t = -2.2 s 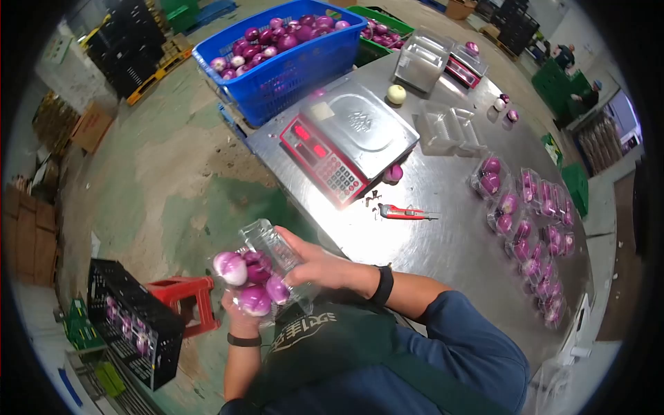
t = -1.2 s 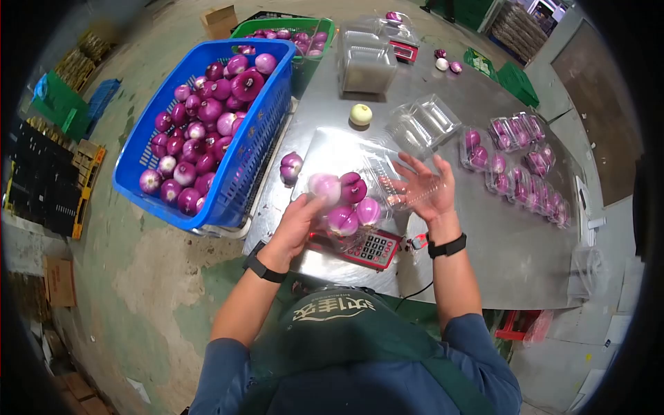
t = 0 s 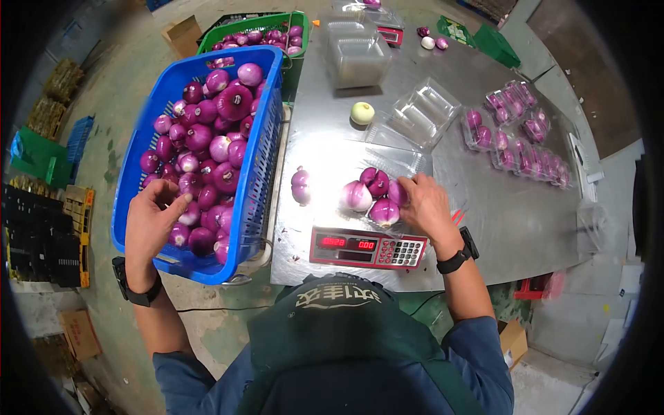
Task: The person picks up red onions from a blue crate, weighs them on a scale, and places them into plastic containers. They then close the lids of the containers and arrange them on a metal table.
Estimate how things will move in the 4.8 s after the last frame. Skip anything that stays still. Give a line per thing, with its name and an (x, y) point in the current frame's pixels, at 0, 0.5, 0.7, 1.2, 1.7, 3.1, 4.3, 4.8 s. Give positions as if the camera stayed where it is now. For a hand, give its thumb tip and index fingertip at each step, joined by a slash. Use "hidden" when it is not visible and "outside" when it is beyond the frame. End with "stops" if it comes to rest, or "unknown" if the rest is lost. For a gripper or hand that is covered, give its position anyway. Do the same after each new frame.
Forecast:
medium red onion: (384, 212) (384, 212) (384, 212) (384, 212) (384, 212) (384, 212) (463, 200) (456, 224)
small light purple onion: (398, 192) (411, 185) (448, 194) (411, 273) (449, 237) (442, 225) hidden (434, 221)
round red onion: hidden hidden hidden hidden hidden (236, 149) (394, 203) (389, 211)
left hand: (187, 198)/(177, 195) (192, 193)/(187, 189) (191, 190)/(187, 188) (185, 192)/(179, 191) (202, 213)/(199, 201) (244, 163)/(237, 136) (395, 223)/(412, 193) (349, 180)/(341, 161)
right hand: (407, 203)/(403, 185) (415, 195)/(412, 175) (458, 204)/(448, 180) (421, 267)/(411, 257) (457, 227)/(451, 226) (433, 220)/(438, 221) (474, 208)/(466, 192) (467, 206)/(458, 201)

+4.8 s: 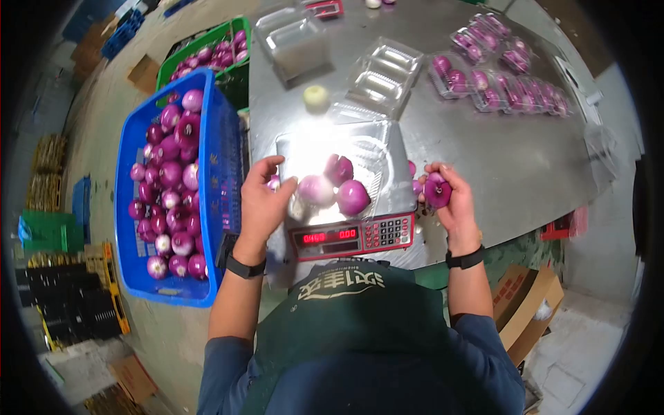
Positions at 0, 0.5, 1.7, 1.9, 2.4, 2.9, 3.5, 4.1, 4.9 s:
clear plastic clamshell container: (335, 182) (339, 174) (357, 189) (385, 189) (448, 183) (548, 139) stops
clear plastic clamshell container: (384, 78) (384, 78) (384, 78) (384, 78) (384, 78) (384, 78) (386, 74) (361, 141) (348, 167)
pale pink onion: (315, 191) (315, 191) (337, 194) (372, 194) (449, 177) (551, 128) stops
dark split red onion: (338, 169) (338, 169) (350, 172) (386, 177) (461, 172) (553, 141) stops
medium red onion: (437, 191) (404, 148) (411, 232) (424, 238) (464, 231) (479, 158) (336, 234) (331, 238) (315, 180)
round red onion: (353, 197) (353, 197) (377, 198) (408, 204) (465, 196) (548, 145) stops
left hand: (293, 180)/(282, 162) (298, 205)/(293, 200) (313, 213)/(311, 195) (340, 212)/(338, 193) (402, 200)/(398, 189) (399, 199)/(398, 199) (330, 228)/(338, 216) (327, 223)/(333, 220) (342, 178)/(322, 156)
right hand: (444, 168)/(433, 164) (391, 128)/(387, 123) (402, 206)/(401, 200) (418, 208)/(412, 200) (478, 204)/(463, 202) (485, 138)/(482, 136) (371, 97)/(376, 97) (374, 137)/(380, 130) (422, 193)/(426, 178)

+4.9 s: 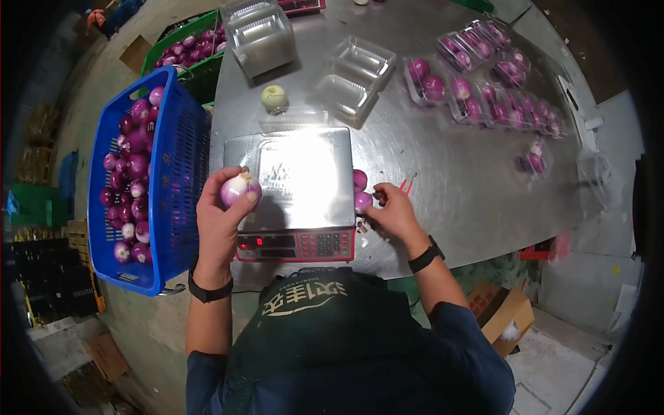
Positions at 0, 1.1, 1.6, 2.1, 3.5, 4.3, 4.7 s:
medium red onion: (240, 191) (280, 198) (270, 203) (270, 203) (270, 203) (273, 206) (259, 197)
small light purple onion: (363, 202) (293, 185) (296, 177) (297, 181) (275, 199) (243, 199) (243, 199)
large double red onion: hidden hidden hidden hidden (201, 188) (318, 161) (268, 169)
left hand: (254, 195)/(241, 170) (263, 223)/(257, 201) (98, 227)/(95, 222) (110, 223)/(107, 214) (195, 203)/(202, 165) (276, 222)/(265, 197) (254, 209)/(252, 191)
right hand: (367, 208)/(377, 192) (296, 195)/(294, 165) (301, 181)/(306, 157) (303, 185)/(314, 163) (282, 205)/(286, 181) (300, 184)/(322, 147) (262, 190)/(281, 152)

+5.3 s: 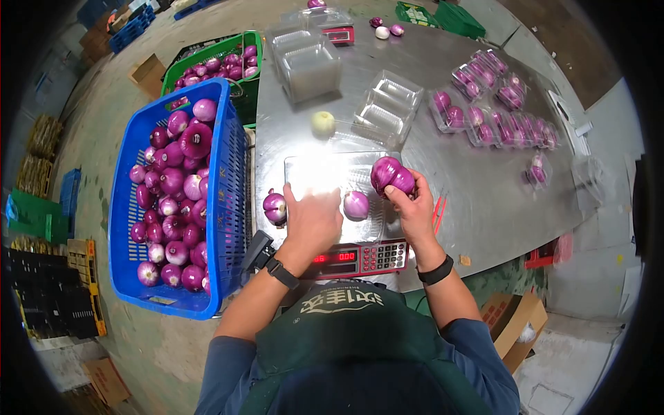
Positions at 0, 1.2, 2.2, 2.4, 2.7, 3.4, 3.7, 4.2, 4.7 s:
clear plastic clamshell container: (347, 189) (347, 189) (347, 189) (347, 189) (347, 189) (347, 189) (338, 196) (343, 207) (383, 199)
medium red onion: hidden hidden hidden hidden (321, 224) (321, 224) (321, 224) (328, 217) (389, 203)
small light purple onion: (356, 204) (351, 232) (346, 224) (343, 222) (347, 221) (351, 219) (351, 219) (359, 217) (415, 210)
large double red onion: (392, 177) (354, 190) (344, 194) (337, 196) (333, 197) (331, 196) (331, 196) (344, 190) (408, 186)
left hand: (334, 219)/(337, 190) (359, 252)/(348, 228) (344, 202)/(340, 176) (329, 201)/(328, 178) (325, 203)/(323, 184) (274, 221)/(271, 213) (303, 230)/(294, 223) (303, 225)/(301, 226) (364, 211)/(366, 202)
right hand: (387, 187)/(400, 172) (352, 208)/(366, 176) (347, 226)/(360, 212) (333, 232)/(352, 214) (345, 226)/(354, 213) (381, 167)/(384, 165) (359, 154)/(367, 146) (387, 230)/(390, 193) (431, 221)/(434, 207)

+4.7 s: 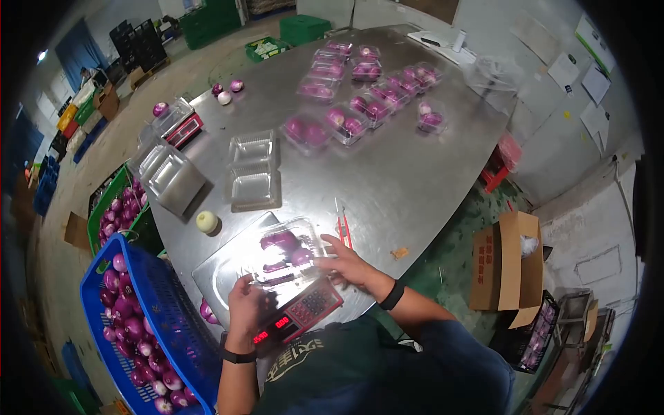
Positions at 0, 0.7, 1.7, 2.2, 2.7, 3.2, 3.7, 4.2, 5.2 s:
clear plastic clamshell container: (287, 254) (413, 126) stops
clear plastic clamshell container: (254, 170) (254, 170) (251, 171) (238, 283) (241, 278) stops
medium red onion: (275, 267) (406, 125) hidden hidden hidden hidden hidden hidden hidden
small light purple onion: (301, 257) (418, 129) hidden hidden hidden hidden hidden hidden hidden
large double red onion: (280, 244) (410, 115) hidden hidden hidden hidden hidden hidden hidden
large oval red onion: hidden hidden hidden hidden (146, 335) (222, 298) (237, 304) (240, 304) (259, 287)
round red onion: hidden hidden (206, 392) (206, 392) (206, 392) (206, 392) (207, 391) (161, 391) (154, 403)
left hand: (258, 287)/(258, 277) (250, 292)/(242, 280) (149, 394)/(140, 390) (162, 369)/(152, 353) (127, 353)/(135, 336) (171, 376)/(167, 366) (202, 395)/(195, 390) (153, 399)/(154, 382) (148, 388)/(141, 382)
right hand: (315, 262)/(320, 240) (367, 153)/(374, 146) (244, 197)/(249, 191) (233, 336)/(220, 321) (150, 362)/(120, 333) (203, 314)/(205, 292) (216, 315)/(217, 293) (218, 318)/(221, 292) (238, 301)/(242, 272)

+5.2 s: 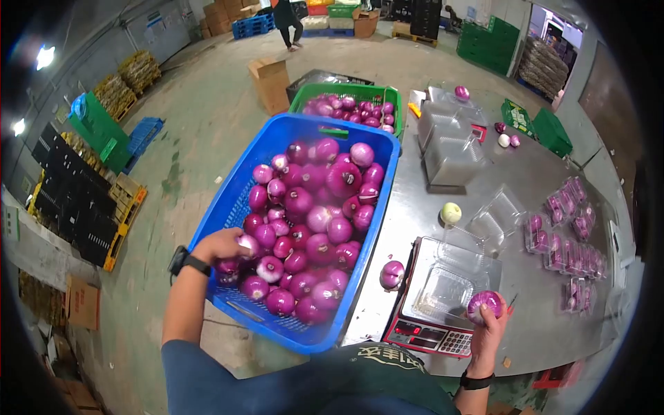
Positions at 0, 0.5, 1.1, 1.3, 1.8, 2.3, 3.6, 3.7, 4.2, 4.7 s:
clear plastic clamshell container: (451, 280) (451, 280) (451, 280) (451, 280) (451, 280) (450, 281) (498, 313) (513, 316) (562, 296) (562, 296)
large oval red onion: (485, 307) (483, 301) (473, 302) (467, 308) (465, 309) (465, 309) (525, 330) (536, 330) (576, 307) hidden
round red onion: (227, 265) (336, 327) (398, 314) (413, 310) (441, 301) (441, 301) (519, 313) (535, 309) (578, 292) hidden
red onion with white patch: (246, 247) (340, 272) (470, 274) (462, 282) (460, 285) (460, 285) (534, 311) (546, 314) (582, 300) hidden
left hand: (251, 255)/(244, 240) (337, 288)/(359, 267) (475, 291)/(483, 260) (461, 296)/(477, 269) (447, 295)/(443, 277) (432, 305)/(421, 295) (501, 322)/(495, 311) (503, 325)/(499, 316) (447, 326)/(443, 310) (268, 270)/(255, 266)
right hand: (485, 307)/(495, 291) (477, 312)/(494, 288) (478, 317)/(485, 295) (476, 318)/(480, 299) (493, 300)/(499, 292) (487, 256)/(490, 247) (531, 322)/(525, 317) (542, 322)/(534, 320) (537, 280)/(539, 275) (484, 236)/(482, 233)

